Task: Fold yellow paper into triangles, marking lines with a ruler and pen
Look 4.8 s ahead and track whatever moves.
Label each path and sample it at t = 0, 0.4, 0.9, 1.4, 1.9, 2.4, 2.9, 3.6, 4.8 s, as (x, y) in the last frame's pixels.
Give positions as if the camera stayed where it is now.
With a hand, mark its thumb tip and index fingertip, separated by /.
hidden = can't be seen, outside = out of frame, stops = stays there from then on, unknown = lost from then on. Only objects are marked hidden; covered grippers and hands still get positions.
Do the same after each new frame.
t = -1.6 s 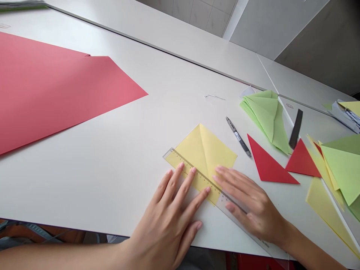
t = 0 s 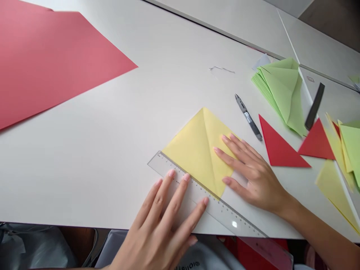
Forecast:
clear plastic ruler: (206, 201) (209, 198) (208, 198) (222, 192) (226, 183) (230, 188) (226, 189) (225, 185) (230, 179)
left hand: (191, 230)/(206, 201) (190, 223)/(208, 199) (185, 217)/(207, 199) (197, 216)/(216, 188) (204, 202)/(219, 177) (197, 205)/(221, 179) (199, 206)/(203, 180) (191, 211)/(205, 178) (190, 207)/(210, 176)
right hand: (223, 176)/(215, 149) (222, 174)/(216, 146) (222, 173)/(216, 146) (222, 174)/(226, 134) (235, 165)/(228, 134) (237, 199)/(224, 183) (237, 197)/(222, 187) (238, 196)/(221, 185) (246, 197)/(226, 184)

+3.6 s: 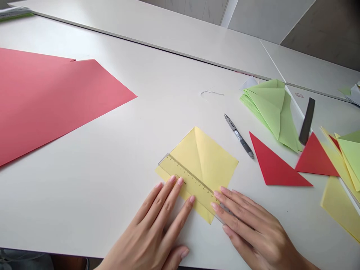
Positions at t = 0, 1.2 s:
clear plastic ruler: (218, 210) (223, 203)
right hand: (233, 222)/(214, 209) (241, 224)/(219, 208)

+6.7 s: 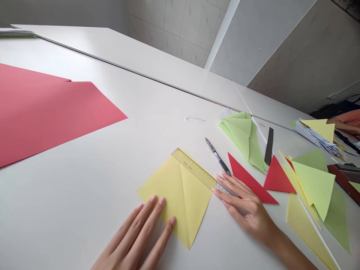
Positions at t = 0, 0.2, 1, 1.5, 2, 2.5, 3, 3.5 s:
yellow square paper: (179, 191) (179, 191) (179, 191) (182, 191) (171, 205) (162, 221) (162, 209) (162, 206)
clear plastic ruler: (218, 189) (217, 188) (219, 189) (220, 189) (213, 195) (207, 204) (200, 205) (196, 200)
right hand: (228, 201)/(213, 189) (229, 202)/(215, 191) (228, 200)/(213, 192) (227, 200)/(215, 187) (230, 206)/(214, 195) (222, 215)/(207, 209) (210, 217)/(195, 201) (207, 215)/(191, 196)

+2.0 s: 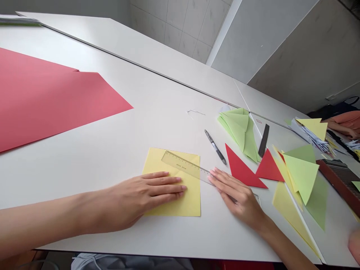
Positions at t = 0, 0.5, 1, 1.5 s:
yellow square paper: (172, 181) (165, 192) (165, 185) (164, 182)
clear plastic ruler: (209, 178) (203, 185) (197, 184) (194, 179)
left hand: (152, 198)/(187, 197) (153, 198)/(171, 204) (159, 192)/(178, 170) (161, 192)/(173, 164)
right hand: (224, 188)/(210, 177) (216, 194)/(203, 188) (205, 196)/(193, 181) (203, 194)/(190, 176)

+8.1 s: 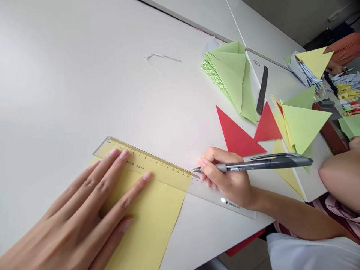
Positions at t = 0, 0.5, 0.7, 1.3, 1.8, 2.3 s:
yellow square paper: (135, 208) (135, 208) (135, 210) (122, 193) (124, 193) (125, 198)
clear plastic ruler: hidden (186, 193) (201, 192) (245, 188) (177, 215) (185, 219)
black and grey pen: (253, 165) (239, 213) (249, 229) outside outside outside
right hand: (200, 163)/(209, 178) (229, 238)/(226, 223) unknown

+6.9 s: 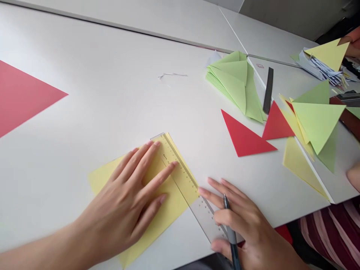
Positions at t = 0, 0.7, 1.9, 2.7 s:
black and grey pen: (232, 238) (240, 247) stops
left hand: (159, 192)/(177, 163) (166, 194)/(183, 164) stops
right hand: (213, 234)/(218, 229) (214, 235)/(226, 225) stops

